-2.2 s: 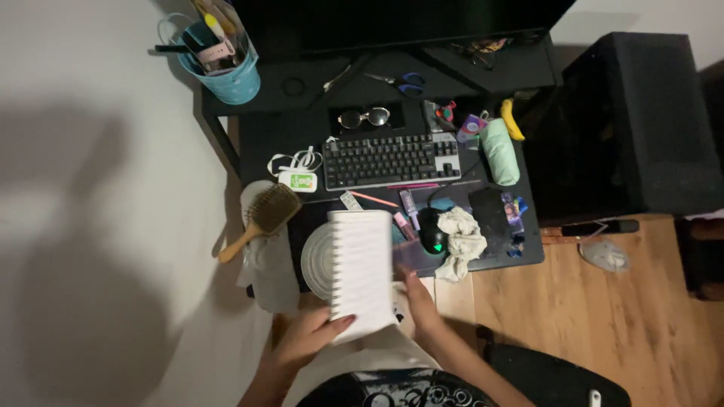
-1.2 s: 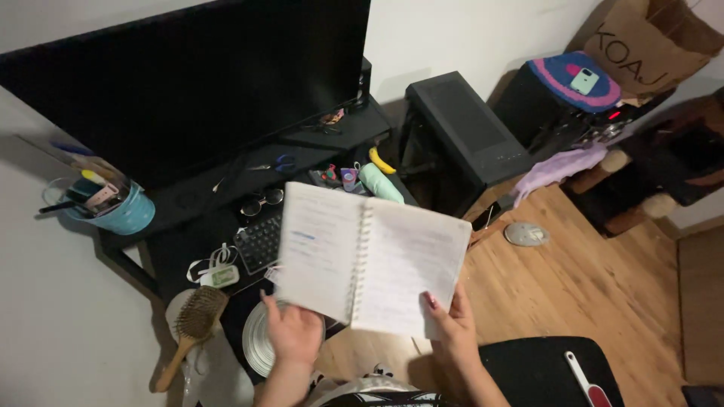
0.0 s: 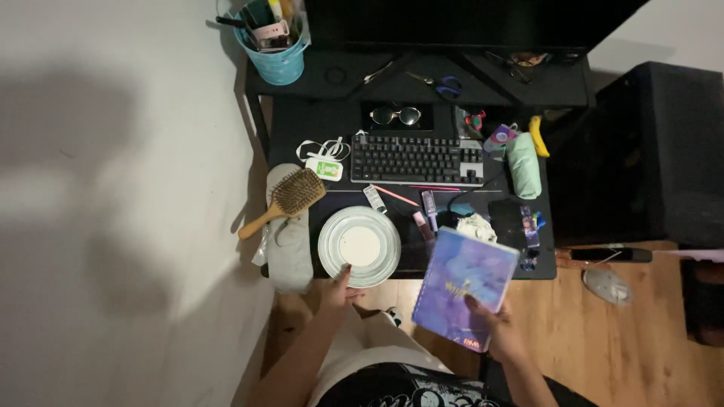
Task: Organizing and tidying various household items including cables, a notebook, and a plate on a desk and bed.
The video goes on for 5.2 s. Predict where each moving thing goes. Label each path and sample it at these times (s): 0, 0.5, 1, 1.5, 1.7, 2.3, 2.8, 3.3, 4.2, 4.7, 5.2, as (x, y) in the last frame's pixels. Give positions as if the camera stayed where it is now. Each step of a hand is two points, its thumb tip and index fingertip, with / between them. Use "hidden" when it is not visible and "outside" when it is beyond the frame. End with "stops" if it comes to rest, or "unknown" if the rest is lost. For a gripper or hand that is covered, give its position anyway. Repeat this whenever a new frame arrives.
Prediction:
purple spiral notebook: (465, 288) (348, 257) (327, 236) (327, 236) (327, 236) (327, 236) (327, 236) (327, 236) hidden hidden hidden
round white plate: (359, 246) (268, 287) (372, 268) (366, 252) (364, 256) (364, 256) (364, 256) (364, 256) hidden hidden hidden
wooden hairbrush: (290, 198) (290, 198) (290, 198) (298, 189) (264, 152) (130, 265) (213, 235) (530, 208) outside outside outside
pale grey dotted socks: (288, 249) (288, 249) (288, 249) (292, 252) (277, 216) (212, 311) (274, 277) (521, 280) outside outside outside
small clear plastic bag: (261, 249) hidden hidden hidden hidden (266, 240) (340, 210) (504, 328) outside outside outside
left hand: (347, 266)/(356, 270) (260, 338)/(257, 312) (310, 256)/(303, 249) (294, 217)/(268, 187) (270, 196)/(264, 187) (178, 317)/(174, 284) (255, 301)/(256, 288) (514, 266)/(509, 235) outside outside outside
right hand: (477, 306)/(482, 288) (365, 263)/(362, 256) (393, 273)/(390, 265) (398, 264)/(399, 256) (404, 257)/(412, 241) (270, 260)/(275, 221) (356, 204)/(360, 182) (523, 296)/(508, 301) outside outside outside

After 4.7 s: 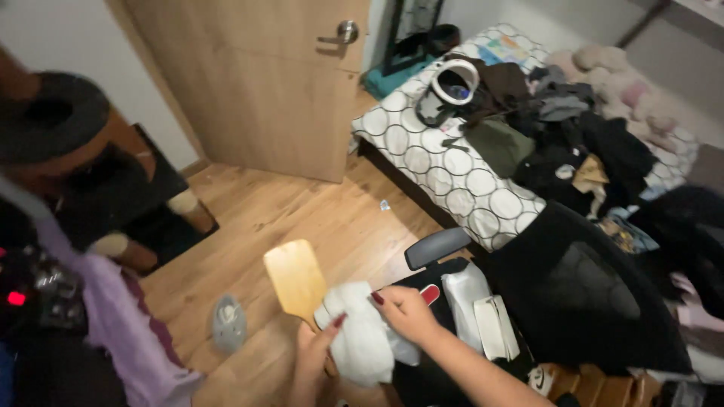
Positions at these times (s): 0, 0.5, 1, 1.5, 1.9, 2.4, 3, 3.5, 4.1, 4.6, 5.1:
wooden hairbrush: (296, 283) (367, 185) (401, 137) (461, 116) (520, 120) (524, 134) (559, 75) hidden hidden hidden hidden
pale grey dotted socks: (358, 333) (394, 260) (409, 179) (483, 180) (515, 167) (529, 153) (571, 84) hidden hidden hidden hidden
small clear plastic bag: (404, 345) (427, 314) (414, 220) (462, 199) (503, 184) (526, 168) (534, 85) (378, 40) (182, 126) outside hidden
left hand: (338, 323)/(335, 306) (398, 238)/(394, 222) (380, 165)/(379, 162) (441, 130)/(448, 118) (495, 134)/(505, 121) (505, 144)/(512, 139) (518, 82)/(517, 89) (378, 34)/(376, 35) (189, 147)/(185, 146) (151, 233)/(149, 235) (189, 278)/(183, 284)
right hand: (376, 300)/(382, 308) (399, 280)/(396, 252) (410, 189)/(409, 188) (477, 187)/(491, 190) (517, 175)/(523, 176) (534, 157)/(539, 161) (547, 82)/(541, 85) (386, 56)/(382, 54) (200, 113)/(194, 116) outside outside

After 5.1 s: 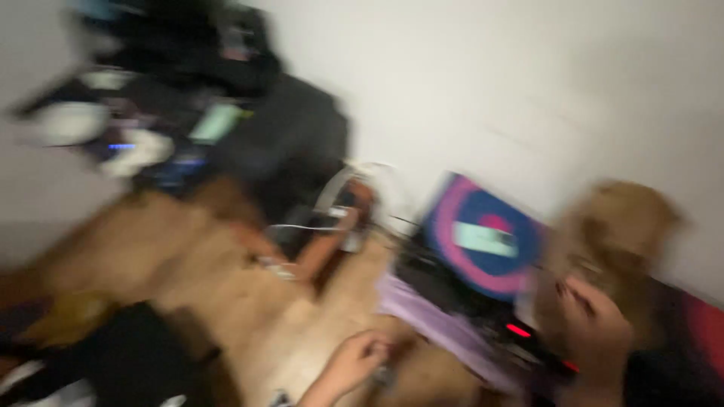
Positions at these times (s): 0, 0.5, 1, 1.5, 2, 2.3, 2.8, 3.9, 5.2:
white cable: hidden (119, 70) (119, 70) (119, 70) (119, 70) (117, 69) (105, 66) (40, 98) (56, 121)
left hand: (384, 351)/(387, 345) (205, 273)/(213, 267) (120, 169)/(128, 169) (27, 107)/(34, 113) (39, 93)/(46, 98) (31, 105)/(41, 106) (100, 91)/(95, 83) (19, 84)/(46, 64) (63, 129)/(67, 135)
right hand: (563, 291)/(568, 281) (311, 237)/(312, 226) (183, 122)/(180, 113) (141, 109)/(145, 102) (104, 74)/(95, 63) (128, 78)/(123, 67) (106, 67)/(108, 63) (85, 109)/(76, 109) (79, 113)/(69, 113)

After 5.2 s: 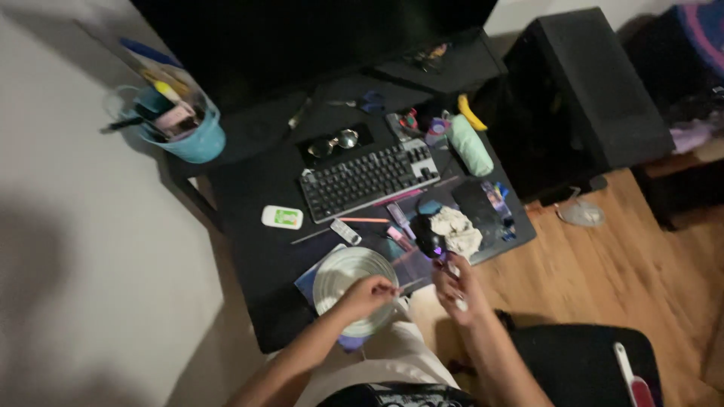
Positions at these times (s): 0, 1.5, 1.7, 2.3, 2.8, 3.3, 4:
white cable: (456, 286) (716, 234) outside outside outside outside hidden
left hand: (400, 295)/(394, 297) (558, 199)/(557, 201) (638, 191)/(636, 190) outside outside outside outside
right hand: (457, 257)/(451, 267) outside/(721, 212) outside outside outside outside outside

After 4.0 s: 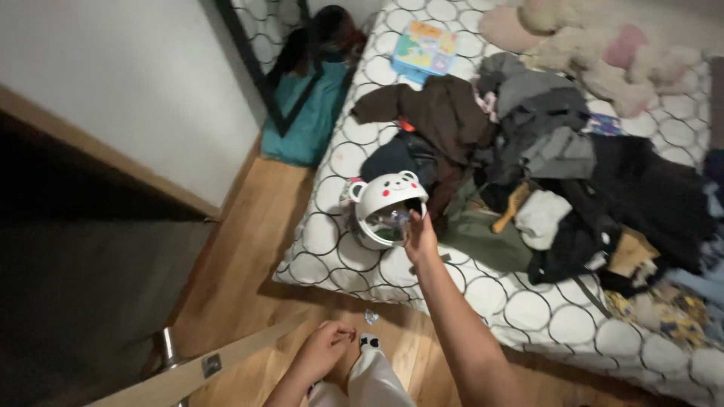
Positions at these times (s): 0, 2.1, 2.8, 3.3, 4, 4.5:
left hand: (347, 341)/(352, 334) outside outside outside unknown

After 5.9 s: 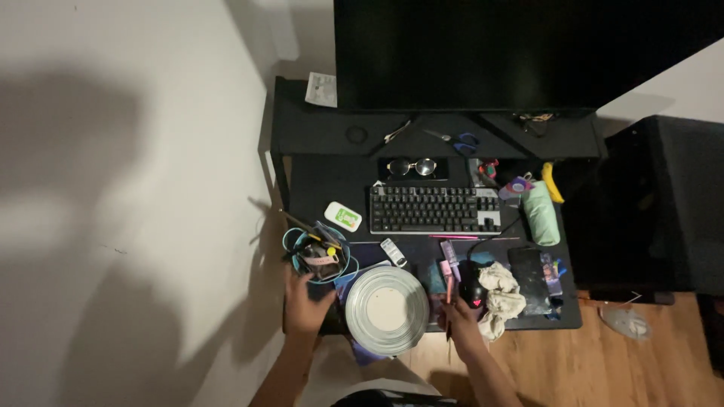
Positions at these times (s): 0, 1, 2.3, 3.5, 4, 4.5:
blue bucket of stationery: (320, 258) (295, 252) stops
salmon pink pencil: (449, 292) (416, 271) stops
metal hair clip: (396, 131) (399, 132) (505, 301) (583, 300) hidden hidden
left hand: (330, 290)/(307, 277) (403, 140)/(394, 134) (494, 305)/(502, 305) (506, 302)/(499, 286) (465, 316)/(461, 307) (425, 318)/(418, 310)
right hand: (443, 305)/(440, 297) (451, 345)/(452, 334) (521, 305)/(516, 284) (574, 298)/(583, 289) (484, 247)/(478, 235) (462, 248)/(459, 238)

